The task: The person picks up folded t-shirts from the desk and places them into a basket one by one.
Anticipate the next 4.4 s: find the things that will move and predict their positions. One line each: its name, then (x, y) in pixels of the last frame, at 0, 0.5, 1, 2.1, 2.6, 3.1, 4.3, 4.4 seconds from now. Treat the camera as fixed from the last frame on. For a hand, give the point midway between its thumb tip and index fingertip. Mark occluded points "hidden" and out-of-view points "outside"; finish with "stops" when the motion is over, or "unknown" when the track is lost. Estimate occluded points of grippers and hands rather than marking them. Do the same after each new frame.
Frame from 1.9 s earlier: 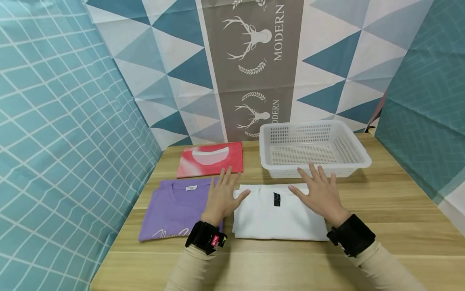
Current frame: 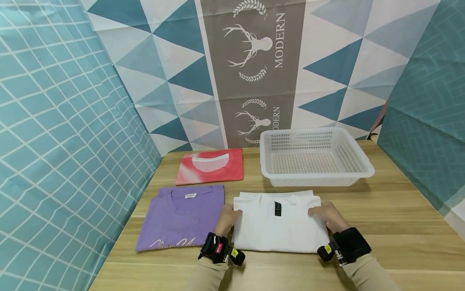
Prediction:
folded white t-shirt: (280, 222) (281, 222) (282, 221) (285, 216) (291, 212) (299, 196) (309, 166) (310, 163)
left hand: (236, 215) (238, 211) (240, 211) (243, 204) (246, 199) (252, 184) (262, 156) (263, 153)
right hand: (309, 215) (311, 209) (307, 205) (315, 200) (323, 196) (335, 181) (350, 151) (350, 149)

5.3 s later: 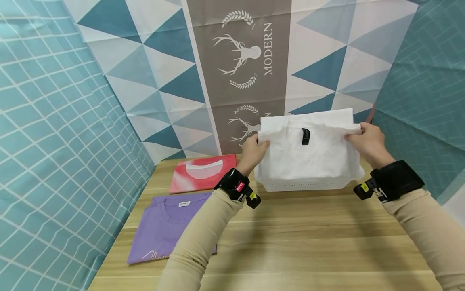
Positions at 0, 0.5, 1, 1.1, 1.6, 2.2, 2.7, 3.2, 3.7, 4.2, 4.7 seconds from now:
folded white t-shirt: (309, 147) (309, 143) (308, 148) (308, 148) (307, 154) (306, 158) (307, 161) (306, 162) (305, 161) (306, 164) (302, 165)
left hand: (263, 141) (266, 137) (267, 141) (267, 141) (268, 151) (270, 156) (270, 162) (271, 163) (274, 162) (279, 163) (269, 159)
right hand: (349, 132) (348, 130) (345, 137) (344, 139) (342, 147) (343, 152) (343, 156) (339, 158) stops

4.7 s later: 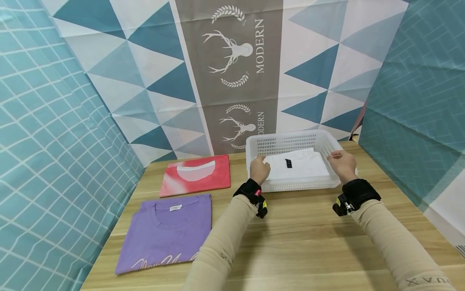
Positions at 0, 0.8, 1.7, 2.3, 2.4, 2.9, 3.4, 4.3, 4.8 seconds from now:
folded purple t-shirt: (167, 233) (167, 233) (167, 233) (167, 233) (167, 233) (167, 233) (170, 231) (170, 231) (177, 232)
left hand: (263, 160) (261, 160) (242, 180) (189, 212) (172, 219) (117, 255) (115, 258) (116, 260) (125, 258)
right hand: (329, 156) (323, 157) (271, 189) (234, 223) (229, 230) (213, 242) (204, 248) (199, 252) (209, 252)

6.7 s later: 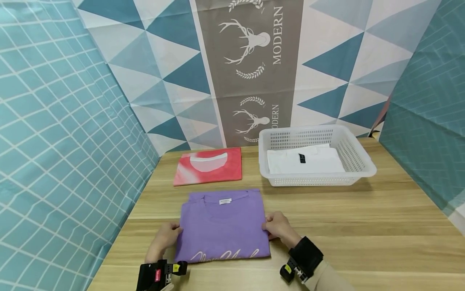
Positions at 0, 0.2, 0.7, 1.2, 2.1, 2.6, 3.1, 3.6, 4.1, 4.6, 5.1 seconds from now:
folded purple t-shirt: (224, 226) (225, 226) (226, 226) (233, 229) (272, 236) (275, 236) stops
left hand: (176, 232) (179, 231) (179, 215) (189, 218) (225, 224) (231, 219) (232, 215) stops
right hand: (261, 231) (262, 228) (259, 215) (272, 218) (313, 224) (312, 221) (304, 222) (305, 217) (305, 215) (306, 213) (310, 214)

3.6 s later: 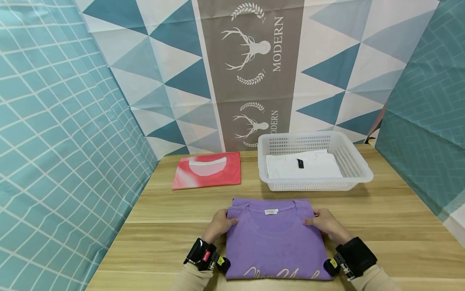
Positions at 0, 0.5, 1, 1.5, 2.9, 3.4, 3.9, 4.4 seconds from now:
folded purple t-shirt: (275, 239) (275, 239) (276, 238) (278, 238) (287, 218) (290, 209) (293, 199) (299, 188)
left hand: (232, 220) (232, 218) (233, 218) (233, 219) (237, 207) (238, 199) (242, 189) (247, 176)
right hand: (304, 221) (304, 219) (306, 217) (309, 218) (326, 206) (330, 197) (334, 189) (338, 177)

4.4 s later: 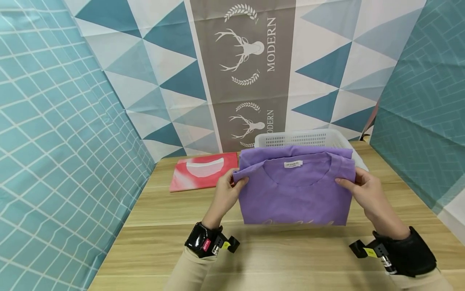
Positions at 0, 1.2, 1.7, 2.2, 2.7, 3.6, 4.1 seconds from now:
folded purple t-shirt: (296, 187) (302, 159) (309, 148) (314, 138) (311, 139) (309, 150) (310, 153)
left hand: (244, 176) (250, 148) (257, 138) (265, 125) (266, 130) (269, 145) (271, 149)
right hand: (334, 174) (345, 144) (349, 131) (354, 121) (348, 125) (344, 142) (343, 148)

